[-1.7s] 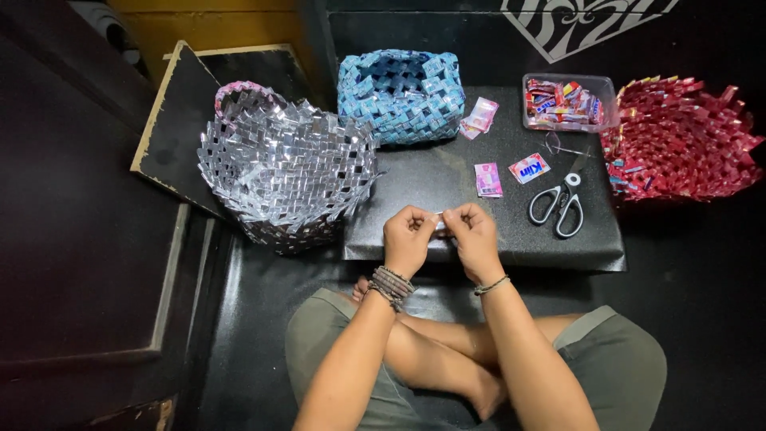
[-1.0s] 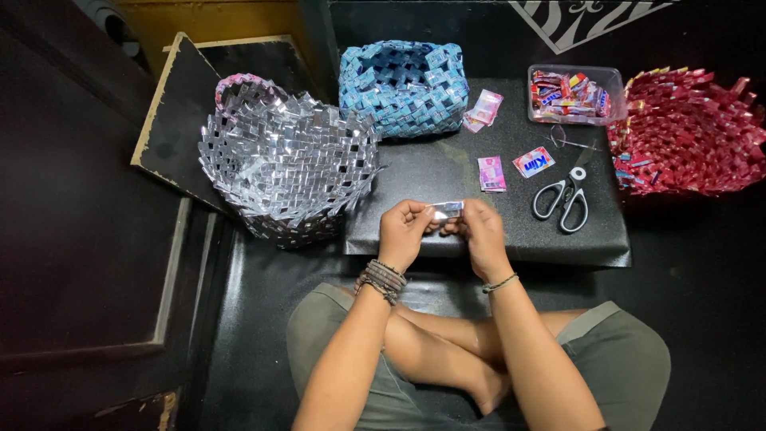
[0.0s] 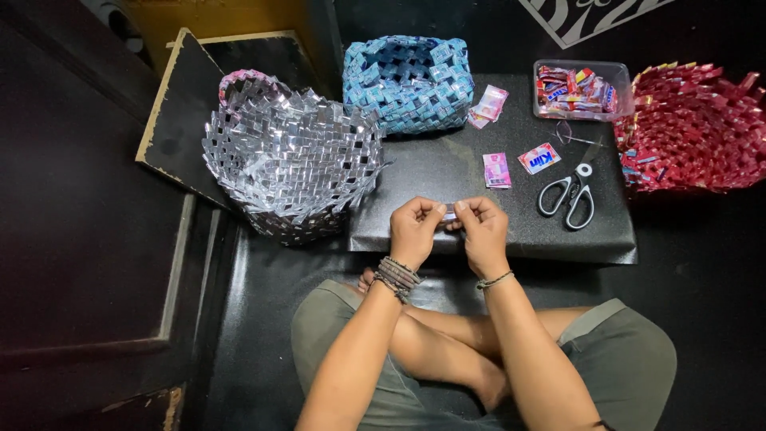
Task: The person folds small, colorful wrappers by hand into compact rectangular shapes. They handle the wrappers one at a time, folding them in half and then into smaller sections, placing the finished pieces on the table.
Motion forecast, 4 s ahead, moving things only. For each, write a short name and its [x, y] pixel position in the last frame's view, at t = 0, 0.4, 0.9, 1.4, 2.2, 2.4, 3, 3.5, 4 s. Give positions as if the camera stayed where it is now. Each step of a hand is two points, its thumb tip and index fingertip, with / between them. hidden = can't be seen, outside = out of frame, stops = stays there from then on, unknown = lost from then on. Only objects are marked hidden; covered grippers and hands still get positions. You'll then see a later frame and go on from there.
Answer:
left hand: [441, 207]/[443, 210] [442, 208]/[442, 211] [443, 212]/[444, 214] [439, 213]/[440, 215] [437, 211]/[437, 213] [435, 209]/[434, 210] [458, 222]/[459, 215] [446, 217]/[447, 226] [447, 219]/[445, 228]
right hand: [457, 201]/[455, 206] [462, 202]/[458, 207] [453, 207]/[451, 211] [456, 205]/[455, 206] [467, 202]/[461, 207] [471, 205]/[458, 203] [477, 219]/[481, 205] [460, 225]/[458, 211] [455, 223]/[456, 215]

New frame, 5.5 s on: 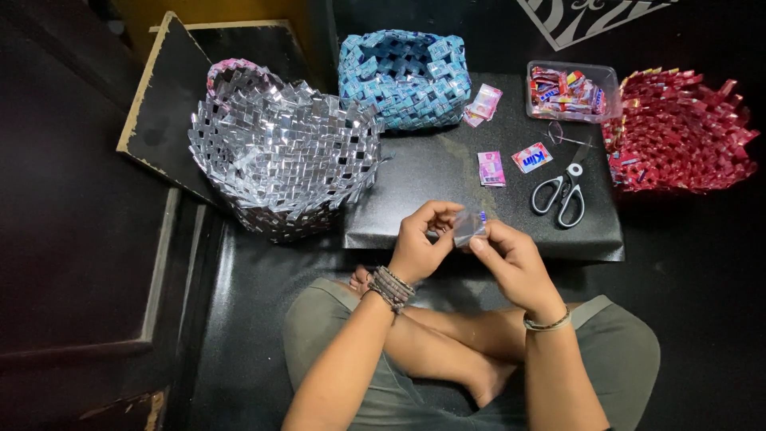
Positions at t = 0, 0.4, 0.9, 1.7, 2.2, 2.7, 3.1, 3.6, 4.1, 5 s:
silver and pink foil wrapper: [469, 227] [468, 229] [461, 237] [488, 288] [496, 296] [503, 293] [511, 300] [517, 333] [519, 349] [494, 301]
left hand: [455, 228]/[460, 208] [454, 232]/[464, 211] [453, 220]/[453, 217] [481, 275]/[485, 273] [484, 291]/[480, 282] [490, 276]/[497, 277] [499, 289]/[514, 290] [509, 328]/[507, 325] [516, 355]/[504, 343] [483, 305]/[472, 312]
right hand: [470, 236]/[469, 253] [474, 240]/[479, 259] [452, 257]/[477, 246] [499, 279]/[508, 260] [514, 282]/[521, 281] [520, 278]/[522, 282] [527, 281]/[522, 288] [525, 331]/[522, 319] [515, 346]/[535, 346] [515, 306]/[507, 283]

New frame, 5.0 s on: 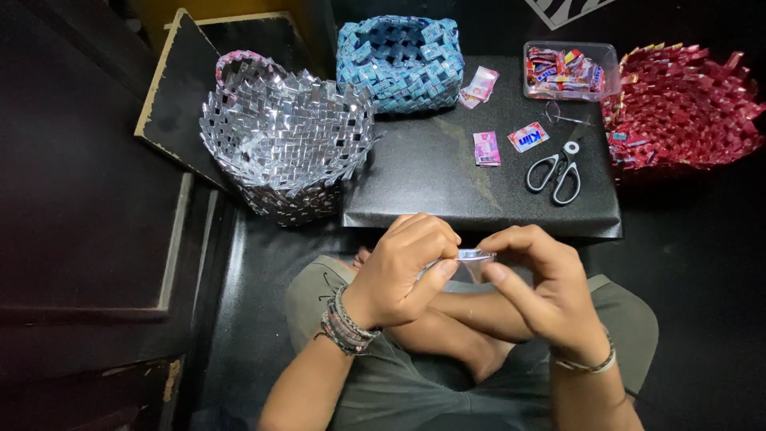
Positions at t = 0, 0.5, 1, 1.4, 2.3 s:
left hand: [456, 261]/[449, 271] [468, 258]/[469, 253] [462, 247]/[461, 255] [457, 248]/[455, 255] [461, 254]/[460, 257]
right hand: [493, 268]/[486, 247] [488, 255]/[484, 247] [475, 254]/[474, 249] [488, 250]/[483, 252] [472, 268]/[471, 262]

